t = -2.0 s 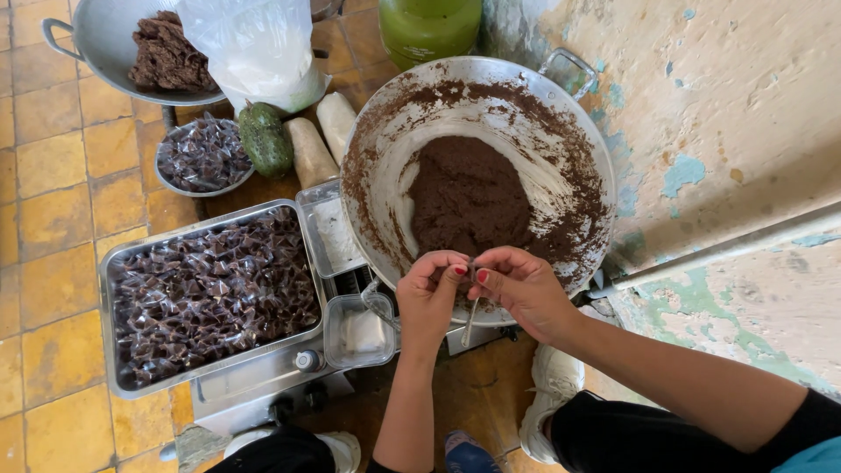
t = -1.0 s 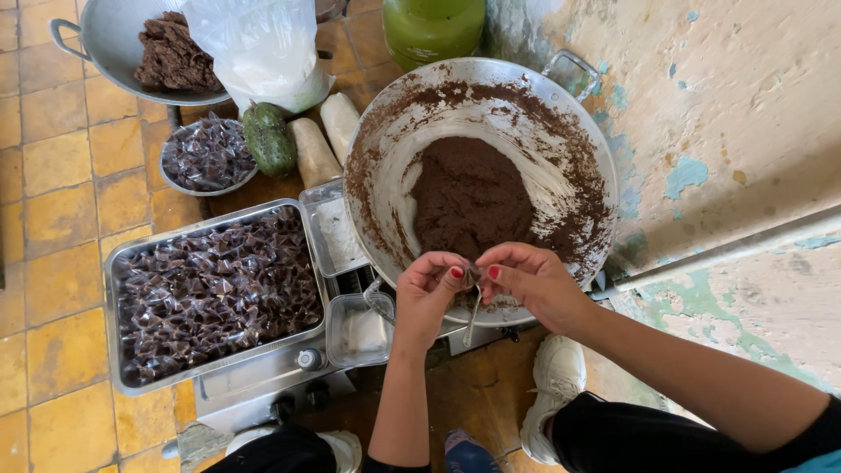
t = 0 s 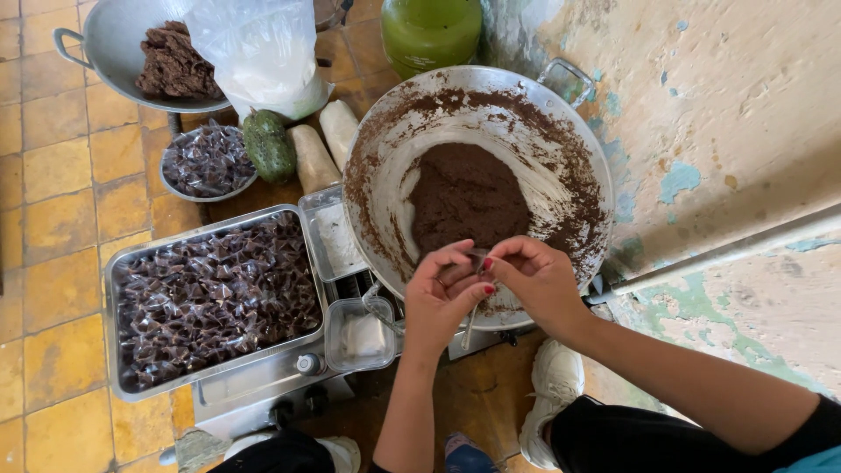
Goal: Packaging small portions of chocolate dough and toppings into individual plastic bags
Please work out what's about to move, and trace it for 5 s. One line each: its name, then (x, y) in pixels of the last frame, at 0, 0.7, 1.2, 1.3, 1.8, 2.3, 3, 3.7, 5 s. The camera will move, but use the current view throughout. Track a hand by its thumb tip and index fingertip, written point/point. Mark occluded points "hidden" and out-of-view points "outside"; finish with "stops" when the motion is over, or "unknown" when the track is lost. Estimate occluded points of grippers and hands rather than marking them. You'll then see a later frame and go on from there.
small plastic packet of chocolate dough: (478, 260) (479, 266) (480, 263) (477, 259) (480, 263) (478, 260) (473, 262) (454, 264) (343, 314)
left hand: (483, 285)/(466, 261) (471, 278)/(469, 265) (472, 277)/(470, 263) (472, 276)/(469, 262) (470, 277)/(467, 263) (470, 274)/(466, 259) (467, 271)/(464, 256) (445, 279)/(444, 258) (256, 312)/(232, 291)
right hand: (494, 265)/(491, 260) (487, 276)/(479, 253) (490, 275)/(486, 254) (489, 276)/(484, 259) (486, 277)/(480, 252) (485, 276)/(482, 257) (482, 272)/(482, 260) (471, 278)/(467, 263) (352, 322)/(346, 309)

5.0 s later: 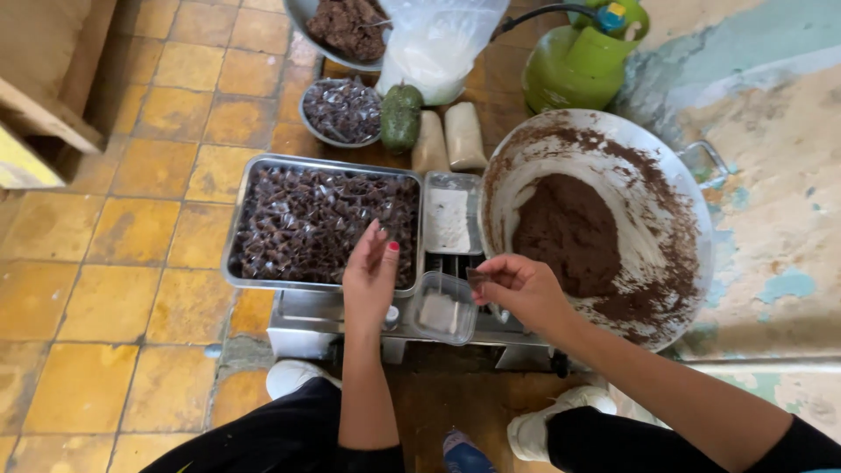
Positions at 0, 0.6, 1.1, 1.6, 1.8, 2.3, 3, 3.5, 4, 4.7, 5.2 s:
small plastic packet of chocolate dough: (477, 277) (397, 256) hidden hidden hidden hidden hidden hidden hidden hidden hidden
left hand: (392, 248)/(375, 223) (290, 283)/(274, 282) (313, 274)/(308, 260) (419, 247)/(432, 237) (511, 295)/(473, 252) (487, 299)/(500, 263) (437, 263)/(428, 269) (425, 288)/(424, 271) (429, 284)/(429, 266) (435, 282)/(433, 263) (435, 282)/(433, 263)
right hand: (484, 287)/(480, 275) (391, 259)/(391, 253) (401, 257)/(404, 243) (503, 282)/(500, 271) (613, 284)/(612, 270) (605, 308)/(605, 295) (445, 345)/(442, 342) (420, 322)/(421, 303) (413, 300)/(414, 298) (403, 299)/(410, 302) (410, 298)/(415, 309)

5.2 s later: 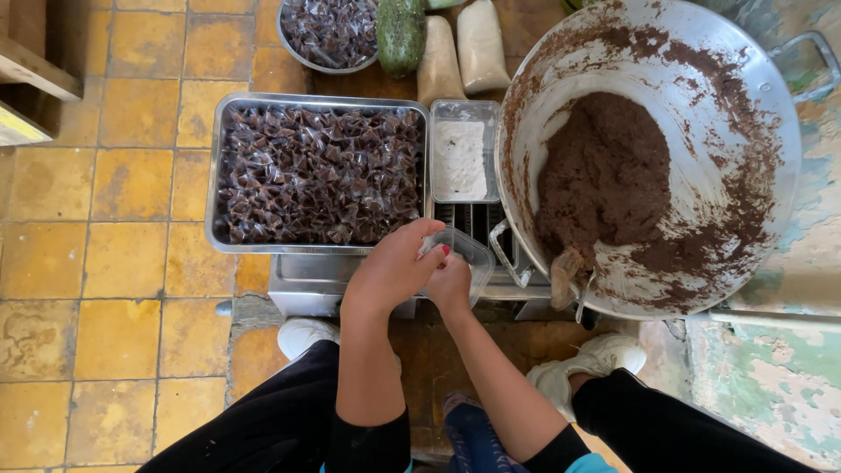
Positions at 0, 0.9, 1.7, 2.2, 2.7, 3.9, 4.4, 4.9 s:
small clear plastic wrapper: hidden (458, 243) (468, 249) (465, 256) (465, 256) (454, 251) (488, 237) (604, 266)
left hand: (442, 249)/(440, 224) (456, 249)/(434, 228) (458, 257)/(457, 236) (460, 261)/(460, 250) (456, 255)/(446, 262) (437, 256)/(429, 222) (421, 204)/(427, 217) (575, 235)/(593, 232)
right hand: (420, 255)/(427, 266) (470, 259)/(461, 264) (478, 257)/(460, 278) (474, 262)/(463, 270) (480, 262)/(471, 263) (457, 272)/(457, 261) (504, 250)/(500, 255) (637, 273)/(626, 275)

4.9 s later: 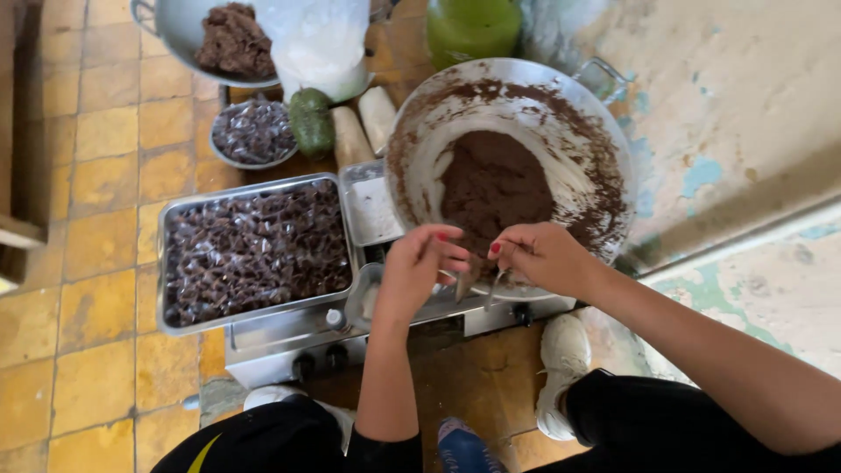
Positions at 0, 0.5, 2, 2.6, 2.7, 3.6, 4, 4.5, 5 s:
small clear plastic wrapper: (478, 256) (453, 213) (464, 218) (445, 209) (450, 207) (451, 212) stops
metal spoon: (495, 282) (499, 267) (508, 234) (541, 197) (543, 184) (516, 245) (516, 244) (550, 231) (524, 249)
left hand: (440, 236)/(457, 231) (451, 222)/(459, 228) (450, 228)/(450, 222) (431, 223)/(432, 210) (437, 224)/(437, 208) (430, 218)/(432, 208) (427, 217)/(430, 206) (433, 223)/(435, 217) (432, 220)/(431, 213)
right hand: (501, 254)/(498, 259) (489, 309)/(495, 292) (526, 223)/(517, 229) (587, 181)/(566, 189) (606, 168)/(581, 173) (529, 253)/(523, 248) (539, 247)/(532, 247) (603, 209)/(584, 219) (545, 253)/(536, 248)

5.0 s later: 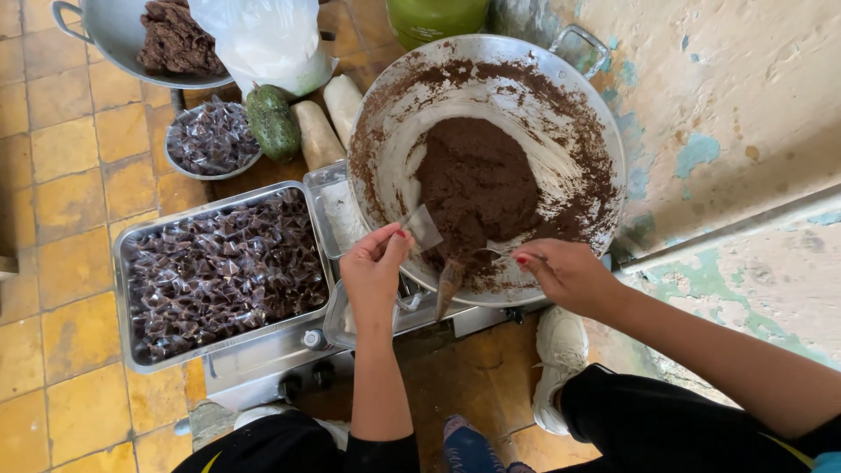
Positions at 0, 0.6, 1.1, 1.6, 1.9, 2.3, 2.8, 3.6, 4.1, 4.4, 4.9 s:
small clear plastic wrapper: (422, 229) (427, 236) (431, 231) (438, 229) (438, 225) (433, 232) (438, 223) (444, 225) (445, 223) (448, 222) (451, 226)
metal spoon: (502, 255) (484, 264) (521, 231) (494, 231) (484, 240) (475, 243) (491, 227) (492, 231) (477, 255) (484, 252) (491, 252)
left hand: (398, 234)/(397, 225) (401, 234)/(405, 227) (410, 235)/(412, 226) (418, 234)/(427, 226) (414, 235)/(424, 228) (409, 233)/(418, 223) (410, 233)/(419, 224) (417, 231)/(426, 223) (417, 233)/(425, 222) (420, 232)/(430, 223) (423, 233)/(434, 225)
right hand: (524, 260)/(515, 254) (496, 273)/(493, 267) (575, 203)/(555, 215) (548, 237)/(524, 229) (534, 260)/(516, 249) (522, 284)/(509, 266) (543, 258)/(528, 241) (544, 263)/(528, 250) (522, 302)/(508, 283) (528, 295)/(516, 277) (538, 296)/(528, 280)

